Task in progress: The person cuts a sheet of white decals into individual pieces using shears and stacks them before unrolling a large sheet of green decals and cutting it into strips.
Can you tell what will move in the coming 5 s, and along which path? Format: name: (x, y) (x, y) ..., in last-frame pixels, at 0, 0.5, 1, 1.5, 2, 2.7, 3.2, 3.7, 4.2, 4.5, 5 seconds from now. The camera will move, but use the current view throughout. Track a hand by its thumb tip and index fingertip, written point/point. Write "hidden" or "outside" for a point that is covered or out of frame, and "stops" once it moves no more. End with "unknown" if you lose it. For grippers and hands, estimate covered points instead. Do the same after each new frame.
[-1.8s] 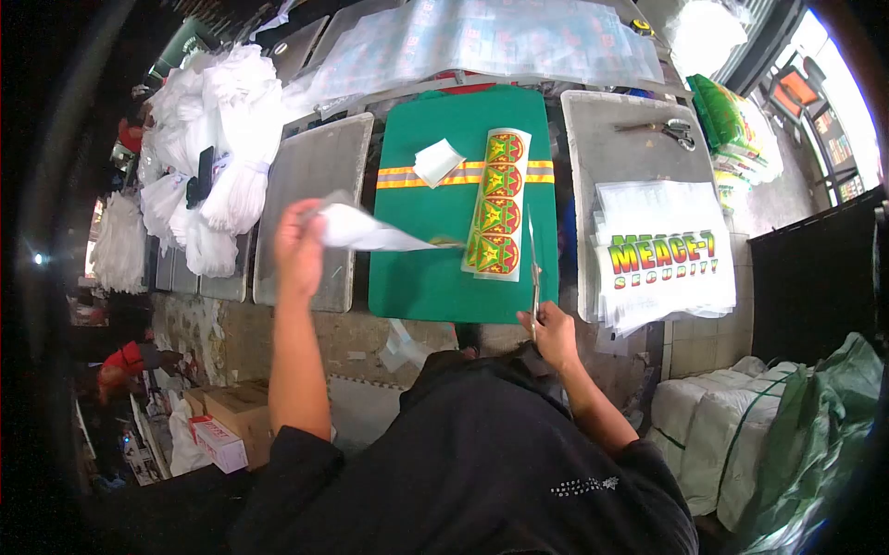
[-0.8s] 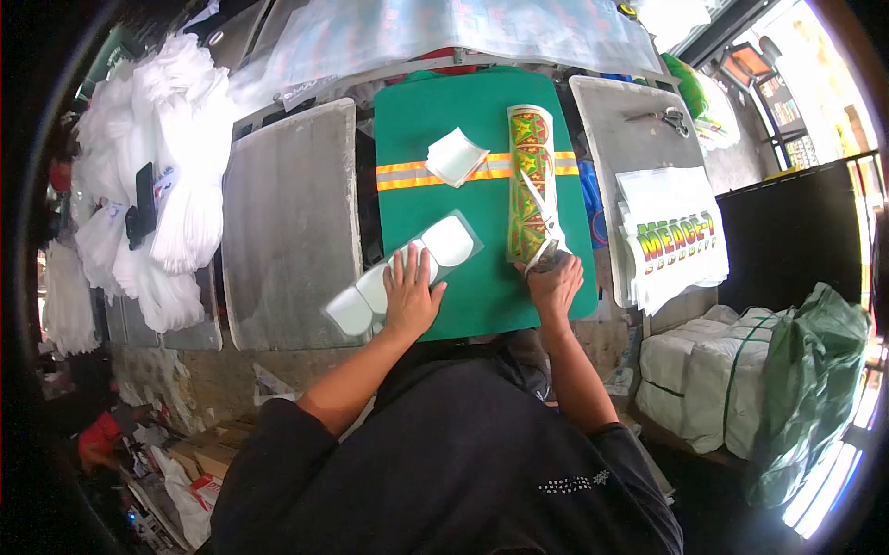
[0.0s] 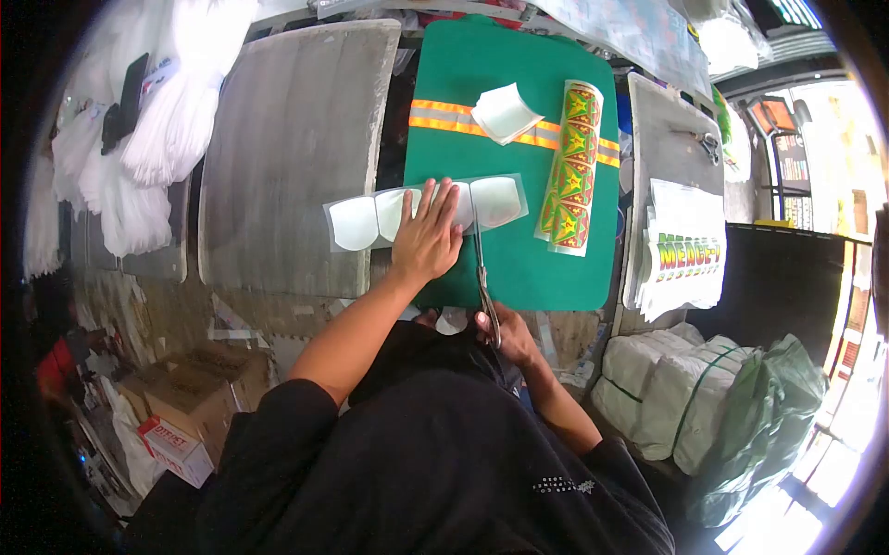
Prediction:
large metal shears: (482, 277) (481, 275) (484, 271) (483, 265) (482, 258) (517, 282) (476, 282) (474, 277) (471, 271) (472, 268) (469, 262)
left hand: (456, 224)/(453, 184) (457, 224)/(452, 184) (457, 222)/(452, 184) (459, 223)/(451, 183) (467, 230)/(451, 183) (449, 210)/(448, 172) (446, 227)/(437, 190) stops
right hand: (475, 312)/(479, 321) (469, 312)/(475, 316) (470, 303)/(480, 313) (468, 294)/(479, 305) (465, 284)/(479, 294) (511, 324)/(516, 323) (472, 318)/(481, 327) (464, 313)/(474, 320) (460, 305)/(471, 316) (458, 300)/(471, 310) (456, 287)/(468, 298)

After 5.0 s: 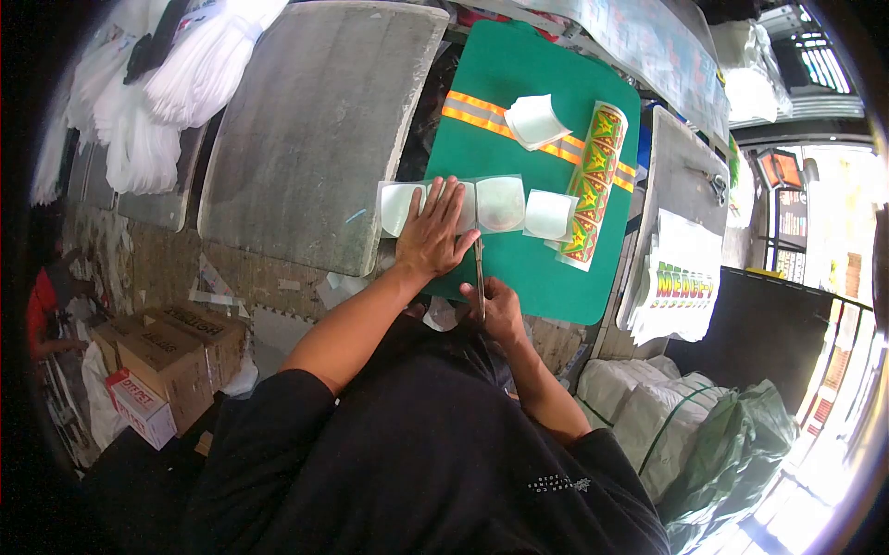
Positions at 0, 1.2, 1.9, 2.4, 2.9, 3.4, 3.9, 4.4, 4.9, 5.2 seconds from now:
large metal shears: (479, 258) (496, 319) (478, 280) (477, 277) (479, 269) (477, 262) (474, 252) (485, 280) (523, 263) (507, 253)
left hand: (476, 229)/(459, 183) (447, 229)/(454, 193) stops
right hand: (463, 281)/(471, 294) (489, 353)/(497, 358) (466, 315)/(475, 324) (464, 309)/(474, 321) (468, 303)/(479, 313) (463, 293)/(474, 303) (460, 279)/(469, 293) (485, 318)/(495, 321) (546, 289)/(532, 307) (530, 276)/(523, 294)

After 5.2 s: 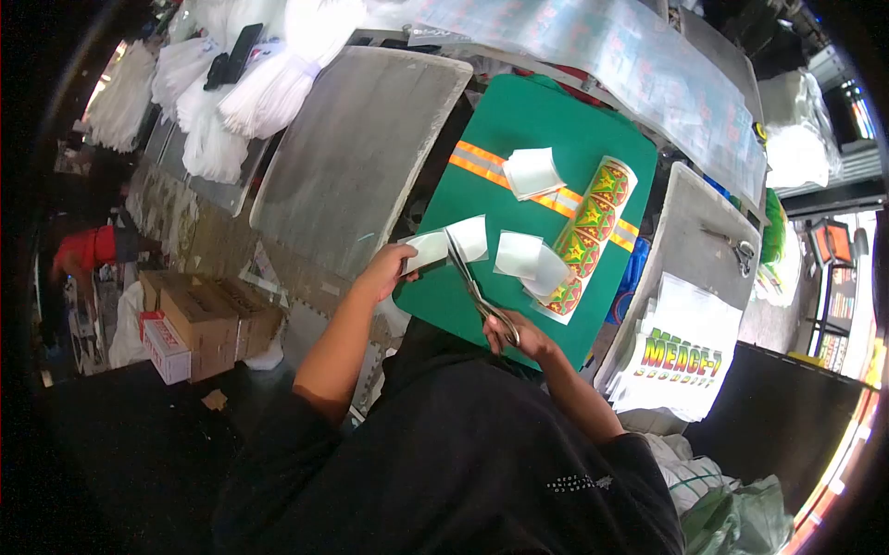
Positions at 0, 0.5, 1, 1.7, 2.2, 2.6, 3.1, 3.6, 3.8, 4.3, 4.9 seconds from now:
large metal shears: (474, 290) (467, 273) (585, 309) (632, 320) (626, 319) (625, 342) (575, 377) (547, 363) (533, 334) (514, 346) (478, 360)
white-backed star decal strip: (443, 244) (422, 261) (468, 239) (505, 243) (548, 269) (540, 175) hidden hidden hidden hidden hidden
white-backed star decal strip: (589, 237) (589, 237) (589, 237) (589, 237) (589, 237) (589, 237) (591, 235) (424, 252) (402, 229) (430, 247) (429, 244)
white square decal piece: (547, 271) (547, 271) (547, 271) (547, 271) (546, 286) (540, 176) hidden hidden hidden hidden hidden
white square decal piece: hidden (467, 236) (472, 237) (507, 250) hidden hidden hidden hidden hidden hidden hidden
left hand: (414, 247)/(425, 248) (412, 257)/(421, 255) (461, 242)/(455, 213) (494, 239)/(495, 227) (540, 260)/(551, 250) (529, 172)/(526, 158) (561, 311)/(579, 293) (413, 229)/(427, 219) (440, 217)/(450, 206) (454, 259)/(456, 232) (454, 263)/(464, 234)
right hand: (487, 314)/(487, 330) (469, 306)/(481, 315) (572, 345)/(572, 349) (616, 349)/(610, 355) (608, 345)/(604, 352) (601, 361)/(594, 372) (544, 388)/(533, 395) (508, 373)/(502, 380) (497, 348)/(495, 358) (476, 373)/(489, 377) (464, 387)/(468, 394)

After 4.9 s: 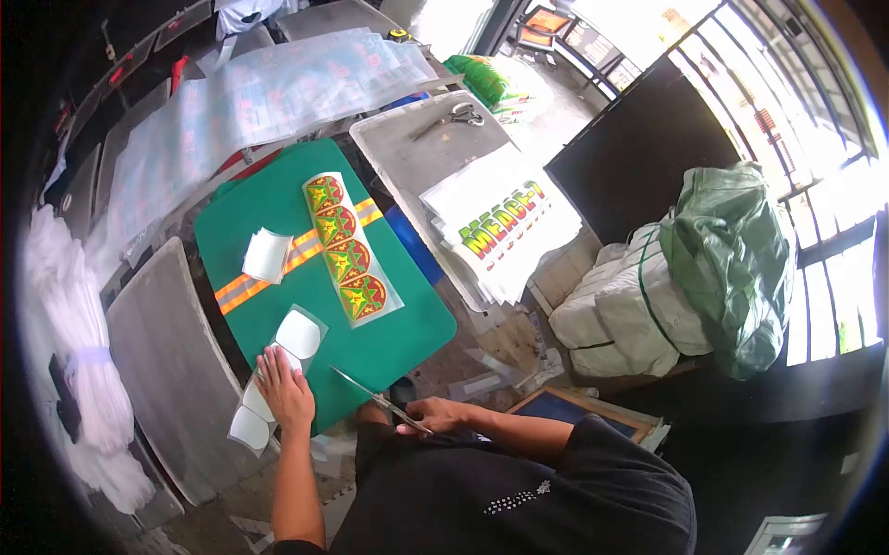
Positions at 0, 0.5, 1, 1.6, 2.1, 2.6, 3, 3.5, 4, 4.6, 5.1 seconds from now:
large metal shears: (382, 401) (346, 398) (343, 388) (337, 388) (328, 384) (315, 372) (365, 370) (339, 391) (335, 390) (332, 391) (322, 385)
white-backed star decal strip: (276, 379) (279, 379) (279, 379) (279, 381) (274, 388) (270, 396) (273, 374) (281, 368) (282, 367) hidden hidden
white square decal piece: hidden hidden hidden hidden hidden (300, 334) (314, 317) (311, 324) stops
left hand: (295, 370)/(276, 346) (290, 376)/(267, 355) stops
right hand: (396, 426)/(413, 426) (359, 425)/(369, 423) (355, 414)/(370, 414) (349, 417)/(366, 415) (337, 412)/(355, 410) (322, 398)/(342, 399) (381, 402)/(394, 398) (351, 415)/(369, 416) (346, 417)/(364, 415) (344, 420)/(365, 416) (332, 411)/(353, 409)

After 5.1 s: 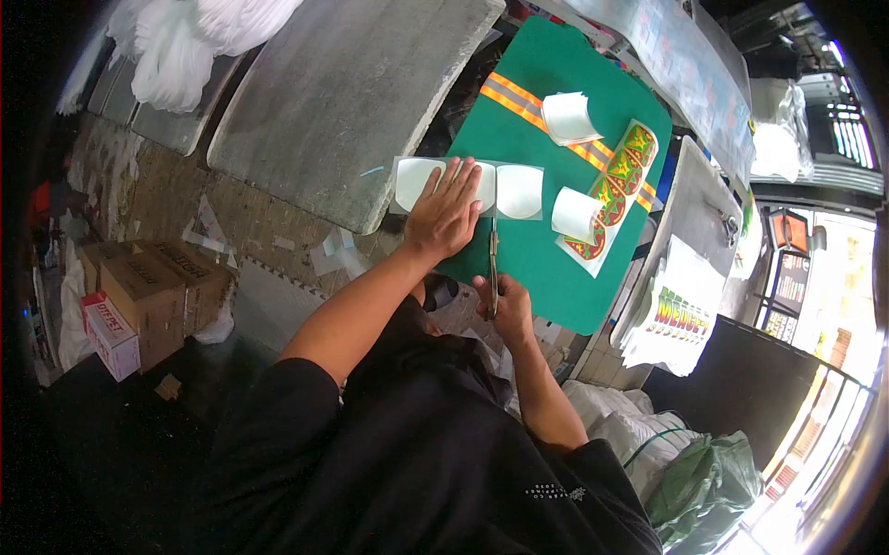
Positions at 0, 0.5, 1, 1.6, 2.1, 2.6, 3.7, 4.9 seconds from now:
large metal shears: (493, 247) (496, 230) (545, 272) (488, 266) (487, 262) (489, 249) (493, 226) (542, 247)
white-backed star decal strip: hidden (446, 186) (488, 189) (486, 188) (488, 188) (489, 187) (472, 186) (458, 213)
white square decal piece: hidden (522, 191) (562, 201) stops
right hand: (475, 274)/(483, 291) (477, 253)/(485, 273) (522, 305)/(525, 312) (476, 296)/(476, 307) (468, 295)/(476, 307) (471, 276)/(476, 294) (476, 249)/(480, 268) (529, 291)/(536, 297)

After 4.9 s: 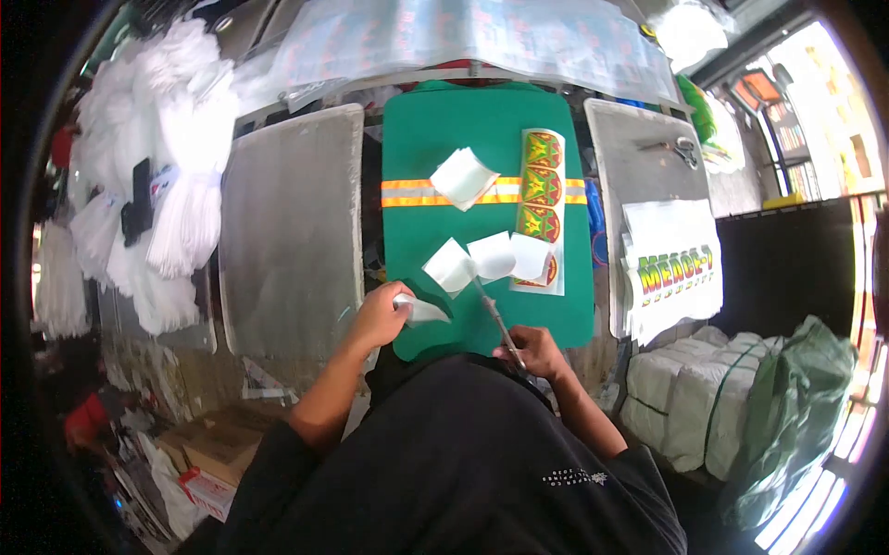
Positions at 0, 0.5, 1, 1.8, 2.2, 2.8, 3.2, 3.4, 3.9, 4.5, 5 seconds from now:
large metal shears: (490, 307) (598, 282) (641, 281) (644, 260) (625, 271) (619, 277) (558, 335) (546, 354) (520, 362) (473, 368) (463, 343)
white-backed star decal strip: (421, 308) (450, 283) (498, 284) (462, 164) (461, 177) stops
white-backed star decal strip: (542, 208) (542, 208) (542, 208) (542, 208) (533, 212) (387, 301) (451, 264) (465, 270) (414, 283) (413, 289) hidden
white square decal piece: (492, 257) (492, 257) (519, 304) hidden hidden hidden hidden hidden hidden hidden hidden
white square decal piece: (450, 266) (471, 287) (522, 296) hidden hidden hidden hidden hidden hidden hidden hidden
left hand: (405, 299)/(403, 285) (438, 285)/(436, 273) (499, 278)/(508, 270) (487, 167)/(459, 132) (557, 278)/(540, 242) (397, 273)/(397, 271) (494, 291)/(518, 270) (442, 315)/(433, 279) (363, 317)/(385, 294) (433, 308)/(428, 278) unknown
right hand: (494, 349)/(508, 346) (580, 314)/(580, 321) (628, 309)/(625, 316) (637, 287)/(634, 291) (620, 299)/(618, 303) (606, 308)/(604, 312) (538, 365)/(539, 372) (522, 382)/(522, 386) (500, 392)/(505, 396) (470, 395)/(476, 402) (455, 372)/(465, 378)

